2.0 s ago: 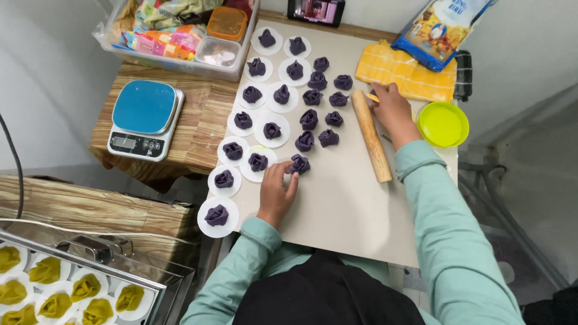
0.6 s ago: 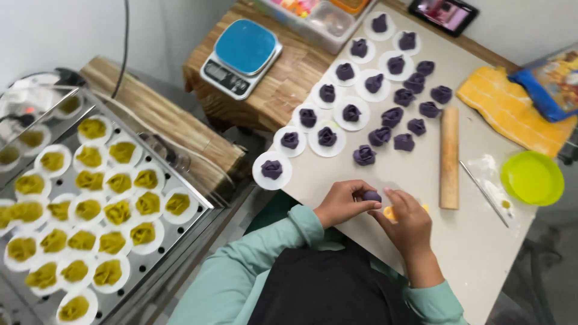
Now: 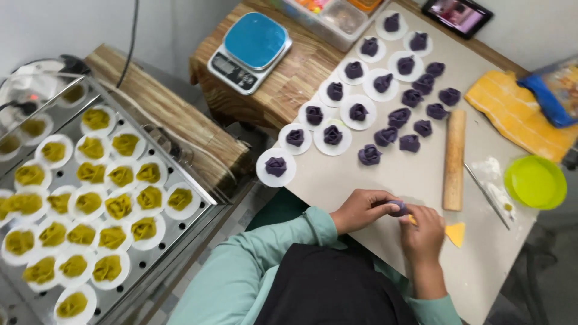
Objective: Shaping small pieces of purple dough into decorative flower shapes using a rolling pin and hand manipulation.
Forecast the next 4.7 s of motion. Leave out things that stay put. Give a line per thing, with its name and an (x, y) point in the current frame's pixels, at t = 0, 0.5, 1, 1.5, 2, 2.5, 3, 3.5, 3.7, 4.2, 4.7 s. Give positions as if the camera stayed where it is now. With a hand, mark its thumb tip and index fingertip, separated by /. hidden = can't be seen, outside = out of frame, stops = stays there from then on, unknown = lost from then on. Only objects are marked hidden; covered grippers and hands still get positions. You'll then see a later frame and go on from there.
piece of purple dough: (397, 208) (395, 206) (383, 206) (388, 205) (388, 200) (389, 200) (391, 198) (383, 212) (388, 205) (390, 207) (391, 209)
left hand: (398, 205)/(401, 202) (395, 200)/(398, 201) (390, 206)/(385, 202) (390, 207)/(394, 193) (389, 200)/(389, 193) (389, 199)/(386, 193) (391, 195)/(390, 197) (402, 185)/(380, 203) (393, 174)/(392, 195) (401, 174)/(391, 197) (400, 174)/(396, 191)
right hand: (398, 221)/(401, 209) (382, 207)/(383, 214) (369, 209)/(380, 209) (393, 205)/(386, 214) (391, 201)/(386, 207) (394, 200)/(391, 207) (388, 204)/(384, 208) (365, 220)/(379, 215) (381, 209)/(383, 212) (378, 213)/(384, 218) (379, 215)/(386, 211)

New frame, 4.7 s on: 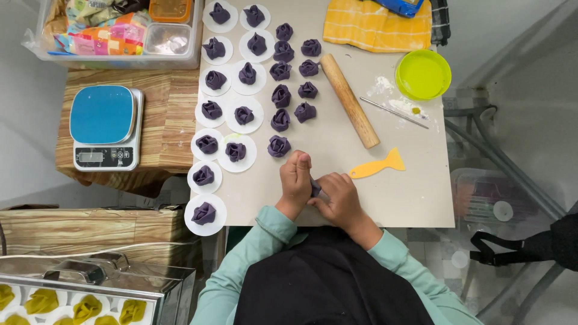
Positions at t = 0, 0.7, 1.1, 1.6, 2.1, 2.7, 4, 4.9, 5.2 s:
wooden rolling pin: (350, 100) (350, 100) (350, 100) (350, 100) (348, 99) (374, 126) (336, 184) (334, 184) (388, 166)
yellow plastic dough scraper: (378, 165) (378, 165) (378, 165) (382, 162) (395, 169) stops
piece of purple dough: (315, 188) (325, 179) (331, 174) (324, 173) (325, 176) stops
left hand: (301, 154)/(310, 169) (332, 167)/(332, 166) (329, 176)/(327, 177) (333, 175)/(327, 147) (334, 176)/(343, 155) (322, 174)/(314, 148) (320, 178)/(306, 151) (309, 176)/(311, 161) (324, 176)/(332, 152)
right hand: (308, 201)/(316, 189) (340, 162)/(333, 180) (355, 152)/(335, 170) (350, 163)/(352, 161) (358, 134)/(370, 121) (373, 167)/(378, 146) (345, 184)/(349, 157) (343, 195)/(343, 174) (386, 171)/(385, 171)

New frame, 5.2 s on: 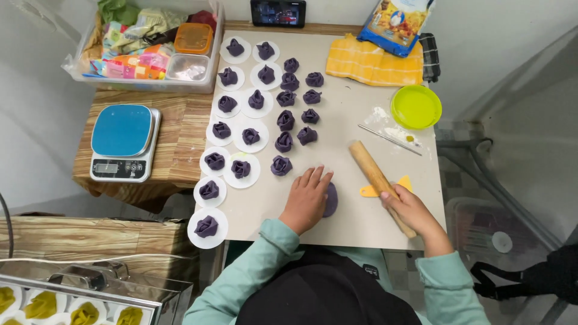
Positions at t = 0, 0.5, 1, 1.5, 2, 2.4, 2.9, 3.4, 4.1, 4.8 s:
wooden rolling pin: (383, 189) (385, 153) (404, 148) (345, 203) (342, 194) (345, 213) (343, 198) (341, 184) (344, 193) (373, 146)
piece of purple dough: (326, 199) (325, 203) (336, 204) (334, 201) (334, 201) (334, 201) (334, 201) (334, 201) (334, 201) (336, 206)
left hand: (323, 196)/(330, 173) (332, 192)/(330, 192) (337, 198)/(339, 196) (327, 187)/(314, 161) (337, 167)/(325, 138) (332, 205)/(320, 177) (336, 189)/(320, 158) (335, 159)/(320, 133) (330, 175)/(330, 156) (340, 195)/(339, 189)
right hand: (381, 193)/(380, 194) (388, 159)/(377, 160) (406, 158)/(390, 157) (349, 216)/(353, 198) (345, 180)/(349, 156) (339, 219)/(351, 191) (346, 193)/(354, 167) (347, 165)/(352, 140) (335, 208)/(340, 176) (381, 151)/(373, 148)

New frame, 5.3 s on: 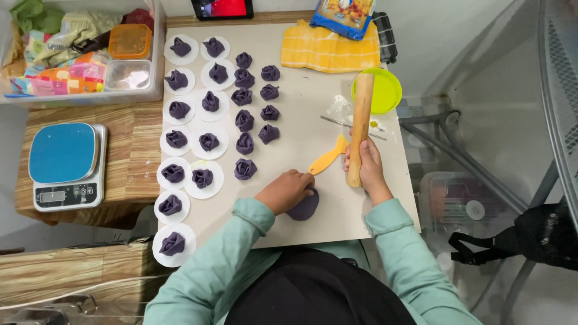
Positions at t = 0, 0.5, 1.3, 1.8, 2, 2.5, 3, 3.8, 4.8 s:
wooden rolling pin: (360, 130) (364, 128) (305, 200) (306, 178) (307, 188) (305, 182) (308, 211) (294, 214) (297, 207)
left hand: (310, 192)/(309, 187) (299, 201)/(302, 197) (282, 186)/(266, 161) (293, 139)/(280, 114) (294, 158)/(279, 132) (296, 154)/(278, 128) (288, 212)/(275, 183) (290, 186)/(283, 159) (294, 180)/(277, 151)
right hand: (365, 138)/(350, 133) (368, 139)/(353, 132) (315, 213)/(317, 194) (316, 155)/(316, 131) (313, 176)/(317, 149) (314, 162)/(319, 135) (317, 223)/(307, 202) (290, 234)/(298, 201) (292, 225)/(308, 185)

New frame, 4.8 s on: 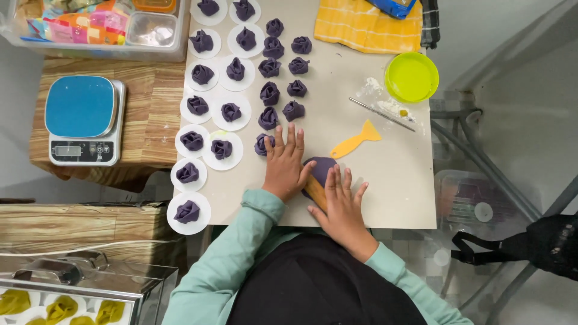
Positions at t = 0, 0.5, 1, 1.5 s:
wooden rolling pin: (316, 190) (317, 189) (328, 183) (315, 194)
left hand: (316, 162)/(302, 130) (317, 159)/(304, 127) (333, 152)/(315, 116) (310, 170)/(298, 138)
right hand: (308, 207)/(330, 169) (310, 204)/(333, 166) (317, 193)/(351, 149) (306, 209)/(329, 171)

